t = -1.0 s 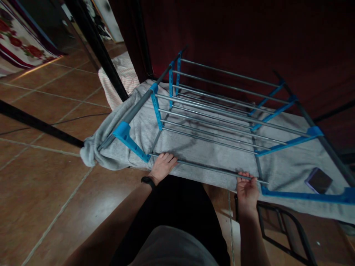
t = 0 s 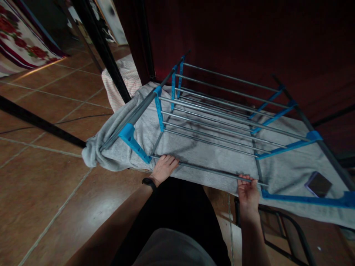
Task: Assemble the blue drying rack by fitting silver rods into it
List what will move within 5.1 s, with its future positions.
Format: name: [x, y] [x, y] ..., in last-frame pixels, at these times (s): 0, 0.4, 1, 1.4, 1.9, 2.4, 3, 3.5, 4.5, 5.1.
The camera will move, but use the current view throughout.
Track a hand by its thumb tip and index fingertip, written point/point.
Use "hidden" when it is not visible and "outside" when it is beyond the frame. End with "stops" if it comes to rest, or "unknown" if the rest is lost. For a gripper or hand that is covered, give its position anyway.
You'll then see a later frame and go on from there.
right hand: [255, 179]/[252, 180] [256, 178]/[252, 180] [255, 179]/[252, 181] [253, 179]/[251, 179] [255, 180]/[255, 180] [255, 179]/[254, 181] [250, 180]/[249, 181] [251, 182]/[250, 182] [250, 182]/[248, 182] [250, 185]/[248, 184]

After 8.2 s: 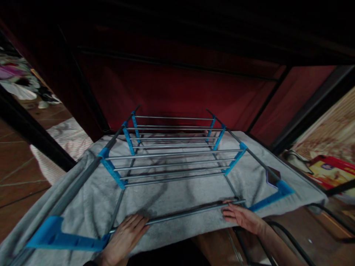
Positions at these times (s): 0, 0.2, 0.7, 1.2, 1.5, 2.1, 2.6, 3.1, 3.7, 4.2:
right hand: [230, 206]/[225, 204] [230, 206]/[224, 204] [231, 206]/[225, 204] [229, 205]/[228, 203] [229, 204]/[228, 203] [232, 207]/[231, 207] stops

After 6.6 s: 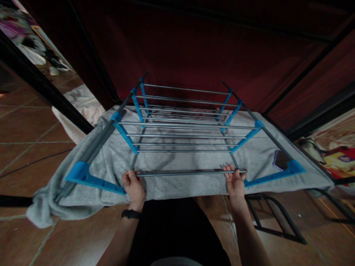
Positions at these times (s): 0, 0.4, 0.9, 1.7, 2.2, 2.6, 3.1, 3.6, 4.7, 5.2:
silver metal rod: [186, 173] [186, 173] [185, 172] [185, 172] [185, 172] [185, 173] [185, 172] [187, 171] [194, 174] [199, 177]
right hand: [237, 169]/[242, 167] [239, 170]/[242, 168] [236, 169]/[244, 168] [235, 169]/[242, 168] [235, 169]/[242, 168] [235, 170]/[241, 169] [235, 169]/[242, 169] [237, 169]/[246, 167] [240, 167]/[241, 169] [235, 167]/[235, 164]

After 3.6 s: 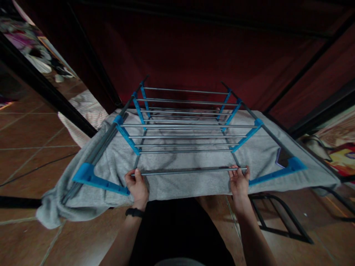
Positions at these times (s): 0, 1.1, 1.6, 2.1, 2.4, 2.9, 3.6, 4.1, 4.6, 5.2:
silver metal rod: [189, 171] [195, 174] [200, 177] [205, 172] [203, 175] [199, 175] [196, 179] [192, 182] stops
left hand: [137, 171]/[136, 172] [143, 179]/[139, 179] unknown
right hand: [238, 168]/[247, 166] [241, 166]/[242, 167] [236, 166]/[235, 163] [230, 164]/[229, 159] [231, 163]/[231, 161] [230, 164]/[231, 162] [229, 167]/[230, 167] [227, 172]/[228, 174] [225, 176]/[228, 175] [225, 176]/[228, 177]

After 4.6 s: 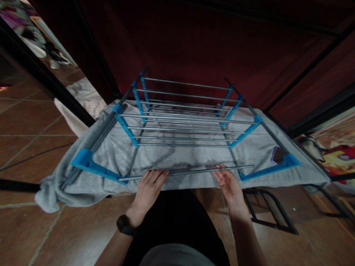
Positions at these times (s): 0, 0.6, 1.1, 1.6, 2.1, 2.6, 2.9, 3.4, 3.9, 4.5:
left hand: [162, 180]/[169, 173] [163, 178]/[168, 172] [159, 179]/[167, 172] [162, 180]/[167, 172] [164, 178]/[166, 171] [162, 183]/[167, 175] [159, 184]/[165, 176] [159, 187]/[165, 177] stops
right hand: [221, 170]/[224, 169] [221, 170]/[224, 171] [219, 171]/[222, 172] [220, 171]/[222, 171] [225, 167]/[226, 169] [225, 167]/[224, 167] [223, 171]/[222, 171] [220, 174]/[219, 174] [216, 176]/[217, 176] [215, 177]/[216, 178]

